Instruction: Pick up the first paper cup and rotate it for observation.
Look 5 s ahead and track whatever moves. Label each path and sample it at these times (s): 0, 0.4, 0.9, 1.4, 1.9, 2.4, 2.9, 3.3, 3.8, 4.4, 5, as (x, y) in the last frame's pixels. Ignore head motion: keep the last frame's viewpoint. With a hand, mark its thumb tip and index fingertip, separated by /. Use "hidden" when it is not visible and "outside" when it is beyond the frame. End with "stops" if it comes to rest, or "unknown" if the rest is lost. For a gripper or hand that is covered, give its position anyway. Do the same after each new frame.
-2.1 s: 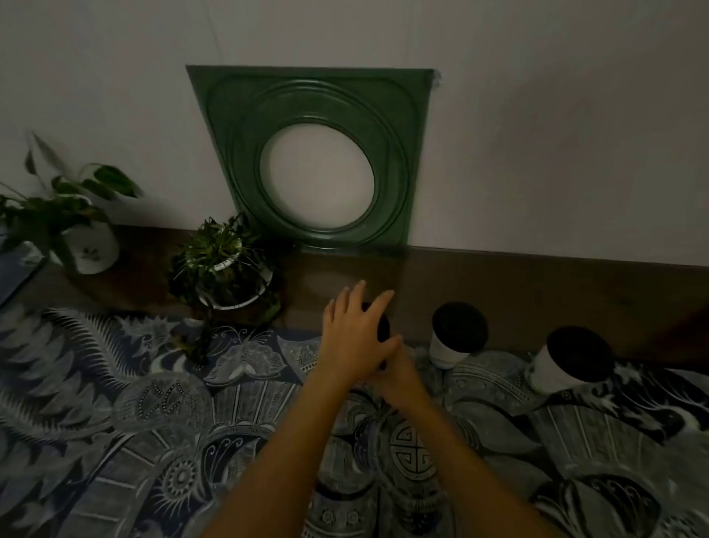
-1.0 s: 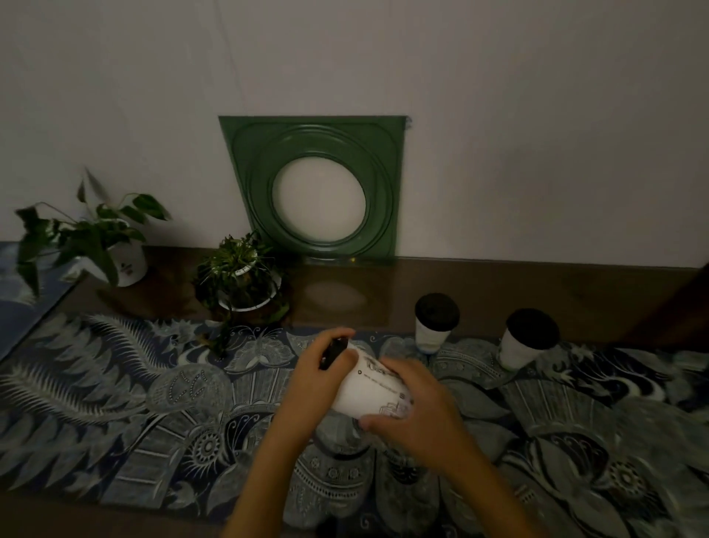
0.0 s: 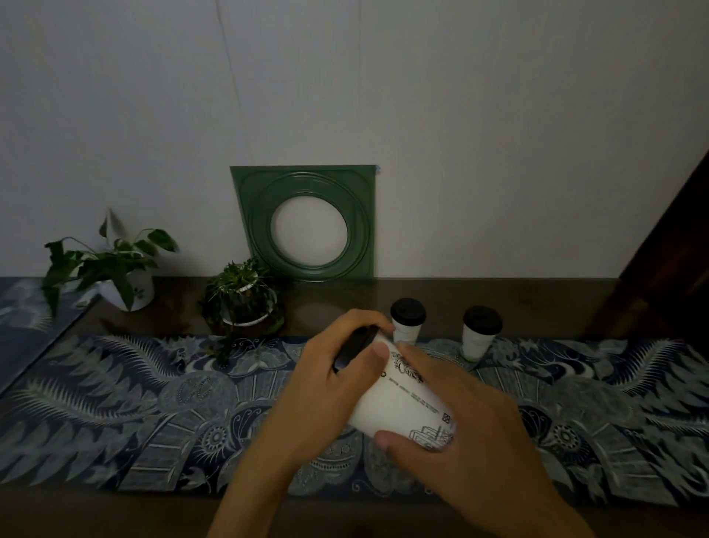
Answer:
white paper cup with black lid: (397, 393) (390, 396) (366, 377) (374, 395) (363, 372) (362, 371) (362, 389) (354, 364) (362, 380) (349, 368) (344, 361)
left hand: (385, 342)/(399, 332) (365, 337)/(390, 326) (338, 308)/(354, 301) (315, 307)/(355, 291) (320, 289)/(347, 274) (313, 278)/(347, 282) (285, 285)/(334, 273) (301, 277)/(330, 267) (280, 281)/(326, 263) (277, 276)/(317, 263) (282, 272)/(319, 267)
right hand: (375, 441)/(400, 332) (375, 452)/(390, 346) (350, 447)/(377, 317) (365, 426)/(359, 343) (341, 445)/(378, 312) (350, 435)/(379, 309) (371, 435)/(352, 344) (333, 445)/(365, 318) (375, 423)/(351, 345) (351, 419)/(361, 325) (329, 443)/(357, 315)

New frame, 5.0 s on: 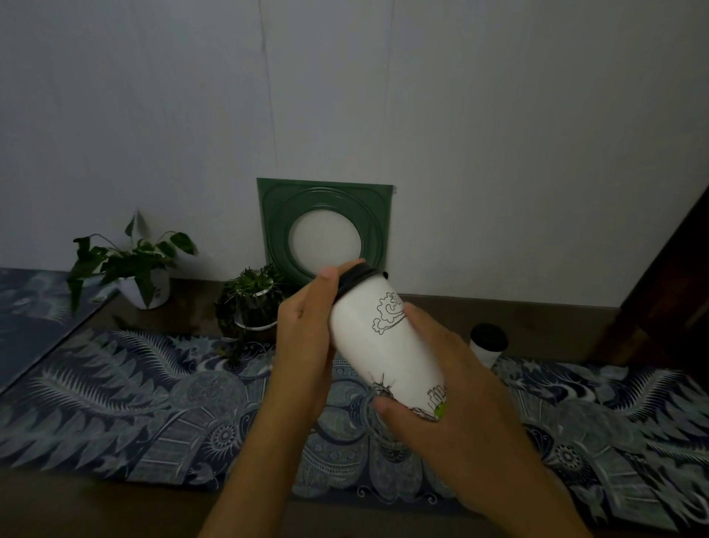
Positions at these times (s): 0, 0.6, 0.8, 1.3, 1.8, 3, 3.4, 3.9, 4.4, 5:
white paper cup with black lid: (385, 342) (391, 344) (388, 341) (387, 343) (390, 352) (436, 311) (430, 296) (433, 305) (422, 308) (435, 301)
left hand: (335, 263)/(366, 262) (333, 265)/(368, 285) (338, 259)/(370, 264) (330, 261)/(367, 270) (320, 263)/(358, 260) (377, 300)/(437, 324) (357, 294)/(405, 292) (385, 301)/(450, 323) (358, 302)/(410, 302) (359, 298)/(391, 293)
right hand: (374, 408)/(398, 304) (376, 405)/(403, 300) (376, 402)/(402, 301) (376, 408)/(401, 300) (420, 338)/(392, 334) (441, 291)/(463, 207) (430, 257)/(453, 225) (422, 282)/(430, 226) (408, 294)/(438, 237) (433, 282)/(453, 247)

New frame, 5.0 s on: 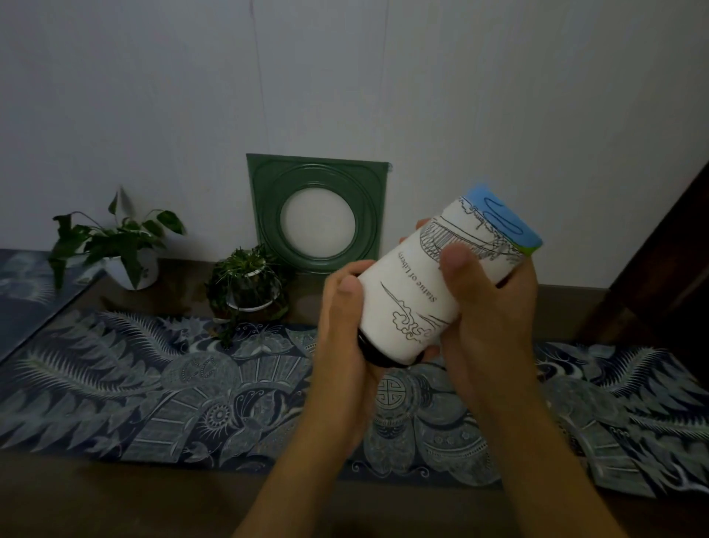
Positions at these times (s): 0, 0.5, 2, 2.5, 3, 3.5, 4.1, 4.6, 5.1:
white paper cup with black lid: (438, 277) (434, 281) (431, 295) (425, 298) (433, 288) (442, 304) (445, 315) (427, 322) (430, 327)
left hand: (358, 274)/(391, 270) (360, 279)/(431, 293) (366, 287)/(439, 310) (363, 288)/(435, 307) (351, 292)/(402, 282) (364, 292)/(448, 318) (362, 296)/(447, 317) (383, 334)/(380, 296) (347, 310)/(398, 306)
right hand: (440, 255)/(457, 221) (440, 253)/(439, 203) (426, 267)/(441, 203) (431, 264)/(433, 203) (428, 260)/(473, 203) (449, 272)/(445, 206) (470, 282)/(464, 215) (504, 249)/(459, 237) (440, 298)/(478, 243)

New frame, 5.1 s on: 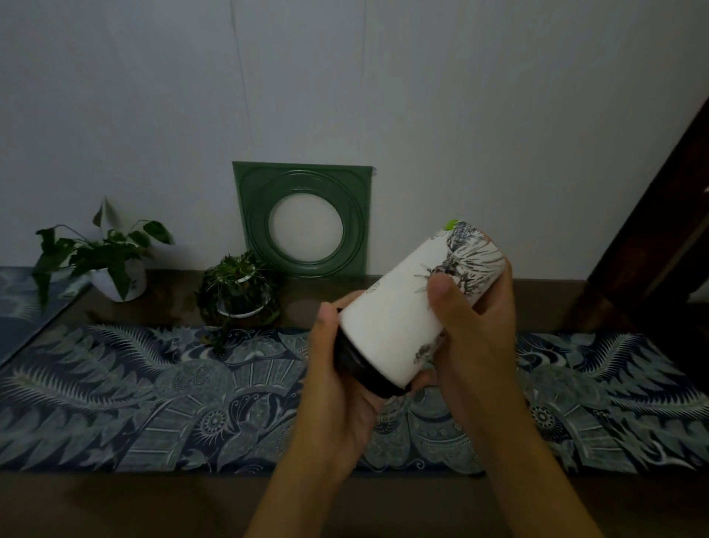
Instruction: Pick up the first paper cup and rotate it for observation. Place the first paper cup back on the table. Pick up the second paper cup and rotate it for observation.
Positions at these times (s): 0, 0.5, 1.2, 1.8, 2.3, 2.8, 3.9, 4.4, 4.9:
white paper cup with black lid: (414, 311) (364, 317) (362, 387) (352, 450) (360, 470) (361, 471) hidden hidden hidden
left hand: (338, 298)/(386, 295) (323, 310)/(339, 303) (336, 377)/(346, 372) (329, 447)/(335, 449) (337, 463)/(342, 465) (332, 451)/(330, 439) (408, 327)/(390, 299) (417, 305)/(406, 281) (413, 309)/(401, 289)
right hand: (422, 284)/(456, 234) (364, 351)/(385, 282) (388, 377)/(379, 364) (373, 438)/(368, 439) (377, 454)/(373, 457) (385, 440)/(383, 428) (425, 335)/(444, 309) (400, 329)/(415, 313) (393, 328)/(396, 313)

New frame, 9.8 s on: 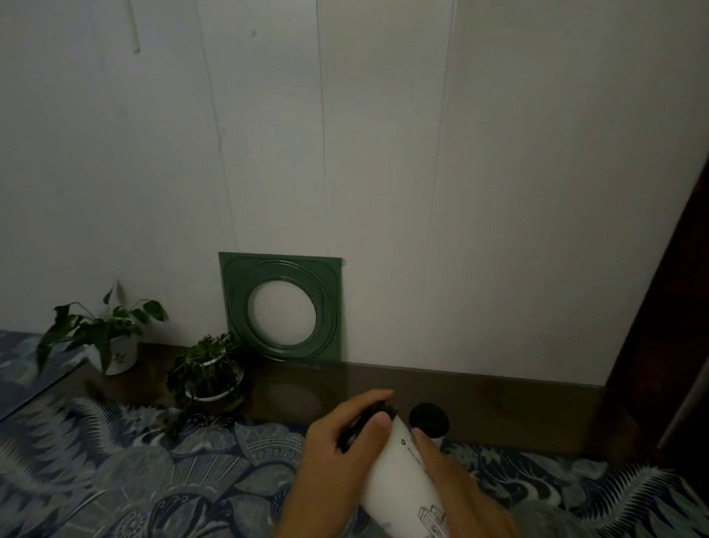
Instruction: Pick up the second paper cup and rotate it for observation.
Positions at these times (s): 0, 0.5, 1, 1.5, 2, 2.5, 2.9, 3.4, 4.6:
white paper cup with black lid: (403, 483) (407, 490) (411, 479) (409, 471) (414, 474) (423, 415) (435, 403) (449, 409) (464, 396)
left hand: (391, 420)/(398, 393) (394, 422)/(406, 391) (380, 414)/(392, 386) (379, 403)/(388, 378) (382, 404)/(390, 366) (362, 382)/(408, 394) (375, 391)/(432, 397) (383, 388)/(473, 425) (397, 387)/(430, 385)

